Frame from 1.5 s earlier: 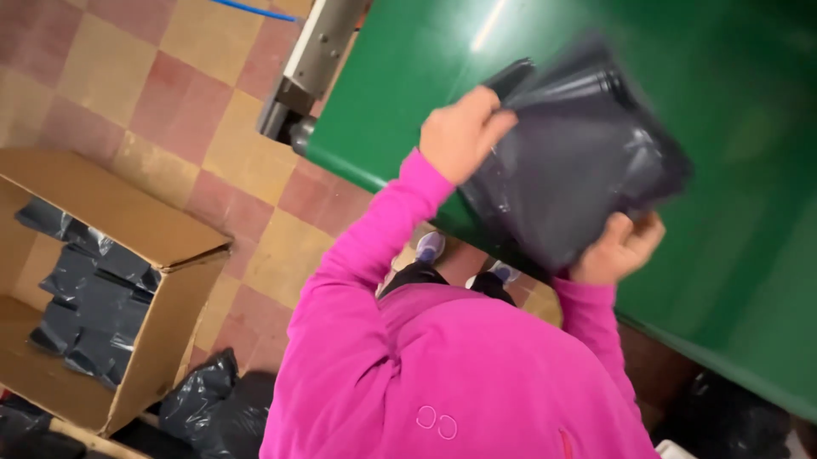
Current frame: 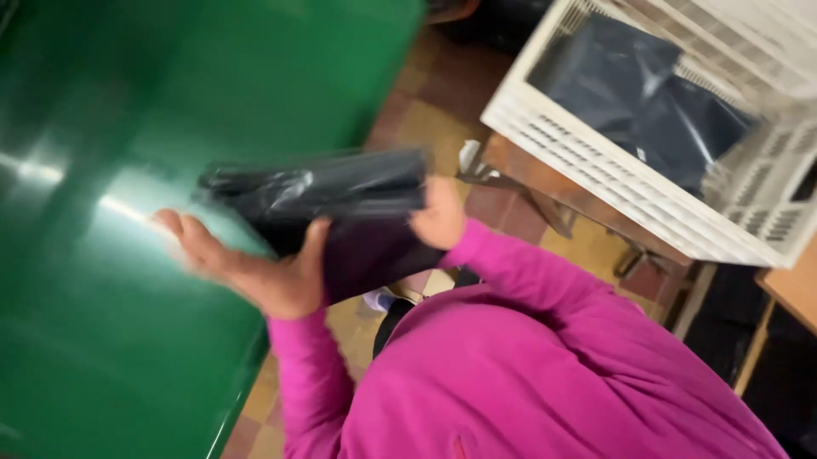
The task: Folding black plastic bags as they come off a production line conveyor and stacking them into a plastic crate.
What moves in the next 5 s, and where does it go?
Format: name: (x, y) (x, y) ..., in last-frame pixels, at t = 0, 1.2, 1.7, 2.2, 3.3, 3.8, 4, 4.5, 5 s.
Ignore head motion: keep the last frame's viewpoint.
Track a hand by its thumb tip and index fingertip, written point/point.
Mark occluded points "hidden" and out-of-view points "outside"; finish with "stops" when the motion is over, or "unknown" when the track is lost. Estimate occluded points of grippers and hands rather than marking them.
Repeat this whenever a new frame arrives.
black plastic bag: hidden (26, 373) (153, 452) (24, 419) (64, 274) (80, 307) (79, 302) (129, 276) (176, 294)
black plastic bag: hidden (128, 196) (198, 222) hidden (64, 15) stops
left hand: (318, 216)/(197, 224) (295, 370)/(306, 353) (304, 457)/(304, 437) outside (188, 387)/(189, 397) (192, 405)/(188, 422) (128, 413)/(101, 438) (30, 378)/(72, 311) (236, 381)/(185, 389)
right hand: (409, 203)/(397, 181) (395, 153)/(388, 169) (373, 172)/(367, 193) unknown

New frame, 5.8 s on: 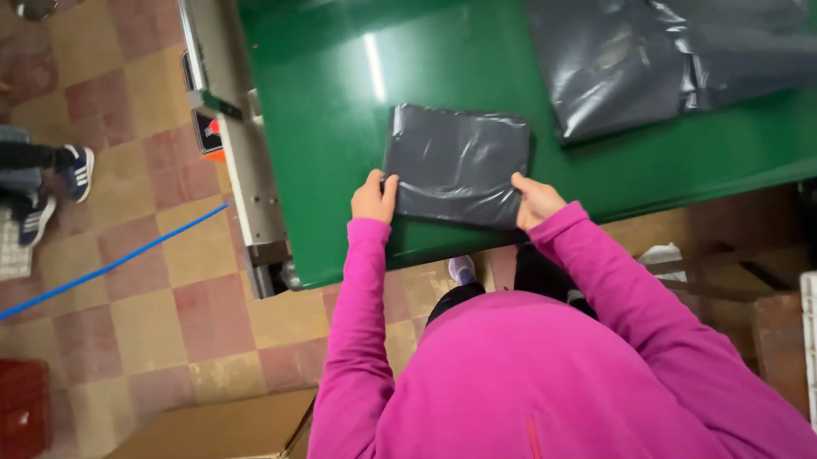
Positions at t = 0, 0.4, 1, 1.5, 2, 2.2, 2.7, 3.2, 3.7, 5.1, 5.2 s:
black plastic bag: (457, 166) (379, 193) (342, 171) (342, 171) (342, 171) (342, 171) (342, 171) (342, 171) (342, 171) (442, 130) (452, 140)
black plastic bag: (664, 61) (582, 32) (563, 14) (541, 7) outside (524, 1) outside (583, 20) (645, 36) (436, 122) (445, 131)
left hand: (394, 178)/(381, 186) (482, 170)/(458, 168) (463, 60)/(435, 42) (461, 18)/(465, 3) outside outside outside/(438, 12) (523, 134)/(519, 102) outside/(602, 44) (382, 129)/(347, 128) (393, 131)/(358, 132)
right hand: (520, 177)/(500, 179) (729, 93)/(762, 74) (708, 65)/(717, 48) outside outside outside outside (593, 105)/(584, 54) (653, 130)/(641, 130) (481, 131)/(495, 102) (481, 140)/(505, 93)

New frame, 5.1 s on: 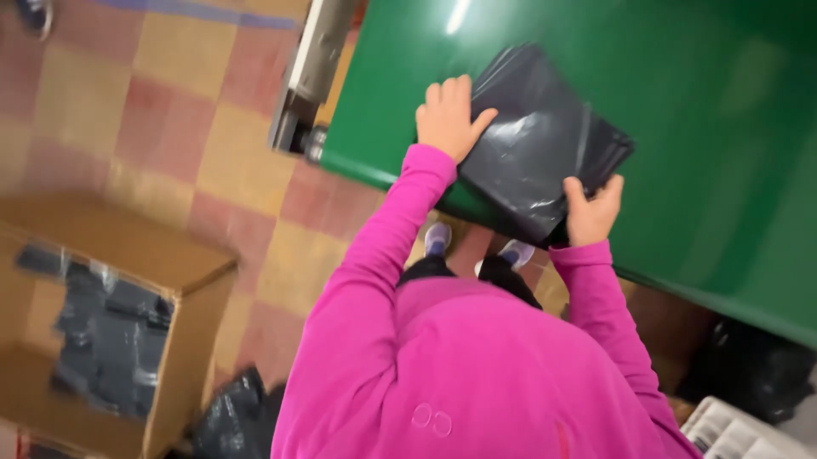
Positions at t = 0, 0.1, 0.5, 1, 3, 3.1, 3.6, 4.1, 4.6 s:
black plastic bag: (536, 150) (537, 164) (547, 238) outside hidden hidden hidden hidden hidden
black plastic bag: (543, 143) (542, 156) (609, 268) outside hidden hidden hidden hidden hidden
black plastic bag: hidden hidden hidden hidden (502, 180) (502, 180) (477, 272) (552, 359) (677, 76)
black plastic bag: hidden hidden hidden hidden hidden (681, 277) (746, 291) (797, 287) outside
left hand: (495, 111)/(466, 83) (501, 119)/(471, 93) (596, 249)/(640, 244) outside (442, 277)/(446, 263) (437, 281)/(446, 266) (403, 300)/(414, 288) (472, 295)/(480, 265) (457, 121)/(425, 102)
right hand: (568, 179)/(598, 165) (562, 187)/(613, 166) (622, 278)/(662, 238) outside (668, 353)/(636, 314) (668, 343)/(638, 307) (688, 437)/(678, 400) unknown

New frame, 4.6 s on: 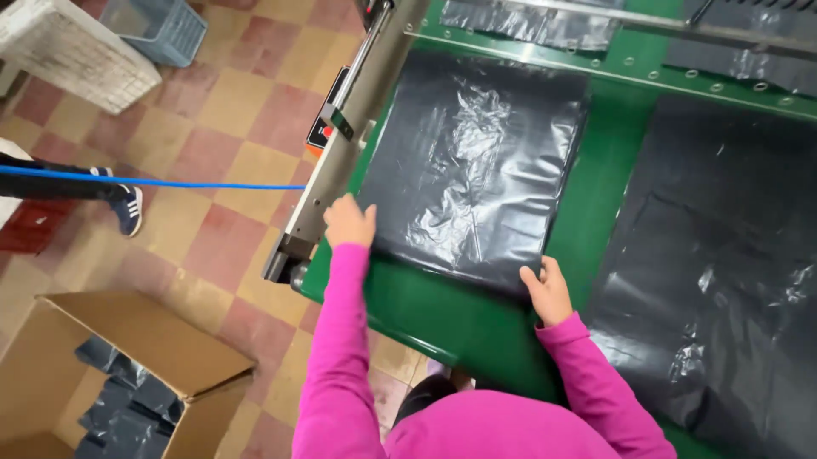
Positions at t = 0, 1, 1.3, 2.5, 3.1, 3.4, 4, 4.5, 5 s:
black plastic bag: (475, 172) (441, 178) (445, 205) (503, 330) (555, 332) (503, 317) (428, 223) stops
black plastic bag: (715, 274) (715, 274) (715, 274) (715, 274) (715, 274) (715, 274) (629, 283) (618, 257) (605, 250)
left hand: (377, 208)/(354, 194) (339, 278)/(331, 261) (359, 254)/(348, 236) (407, 371)/(410, 368) (499, 272)/(482, 277) (477, 292)/(462, 278) (516, 334)/(511, 310) (598, 205)/(603, 185) (635, 96)/(631, 80)
right hand: (523, 268)/(528, 256) (529, 167)/(540, 145) (526, 151)/(536, 124) (458, 405)/(462, 362) (575, 393)/(566, 378) outside (749, 445)/(783, 434) (771, 407)/outside (796, 150)/(793, 147)

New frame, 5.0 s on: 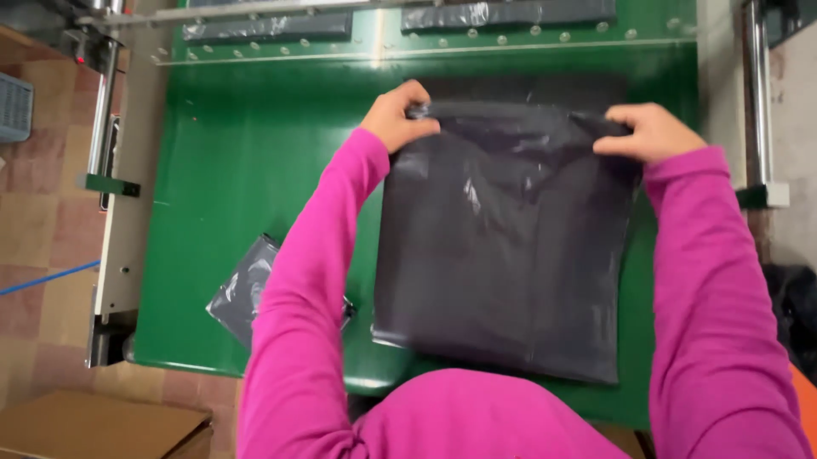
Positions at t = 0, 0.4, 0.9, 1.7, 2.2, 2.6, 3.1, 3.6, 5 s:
black plastic bag: (249, 291) (249, 291) (249, 291) (249, 291) (249, 291) (249, 291) (249, 291) (352, 332) outside
black plastic bag: (504, 232) (505, 232) (521, 220) (533, 280) (594, 297) (610, 303) (548, 295) (436, 263) outside
left hand: (435, 130)/(427, 112) (420, 103)/(401, 83) (423, 163)/(454, 174) (443, 361)/(448, 344) (546, 256)/(529, 295) (563, 282)/(548, 271) (387, 373)/(379, 353) (325, 279)/(313, 266) outside
right hand: (597, 153)/(598, 146) (568, 106)/(573, 86) (591, 160)/(593, 145) (531, 394)/(527, 360) (598, 390)/(593, 379) (622, 391)/(606, 370) (506, 349)/(507, 318) (400, 352)/(423, 335) outside

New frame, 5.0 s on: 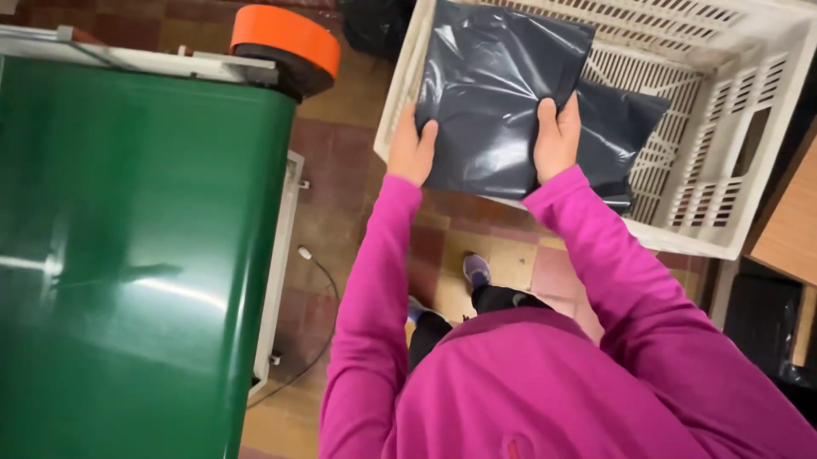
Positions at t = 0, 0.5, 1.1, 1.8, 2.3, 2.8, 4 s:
black plastic bag: (495, 105) (467, 122) hidden hidden hidden hidden hidden
black plastic bag: (500, 97) (467, 112) hidden hidden hidden hidden hidden
black plastic bag: hidden hidden outside (142, 203) (52, 122) (109, 86) (109, 86)
left hand: (429, 125)/(410, 102) (412, 142)/(400, 129) (226, 439)/(233, 432) outside outside outside outside
right hand: (543, 102)/(548, 76) (496, 129)/(519, 113) (256, 294)/(257, 279) (239, 292)/(233, 282) outside (65, 344)/(52, 323) outside

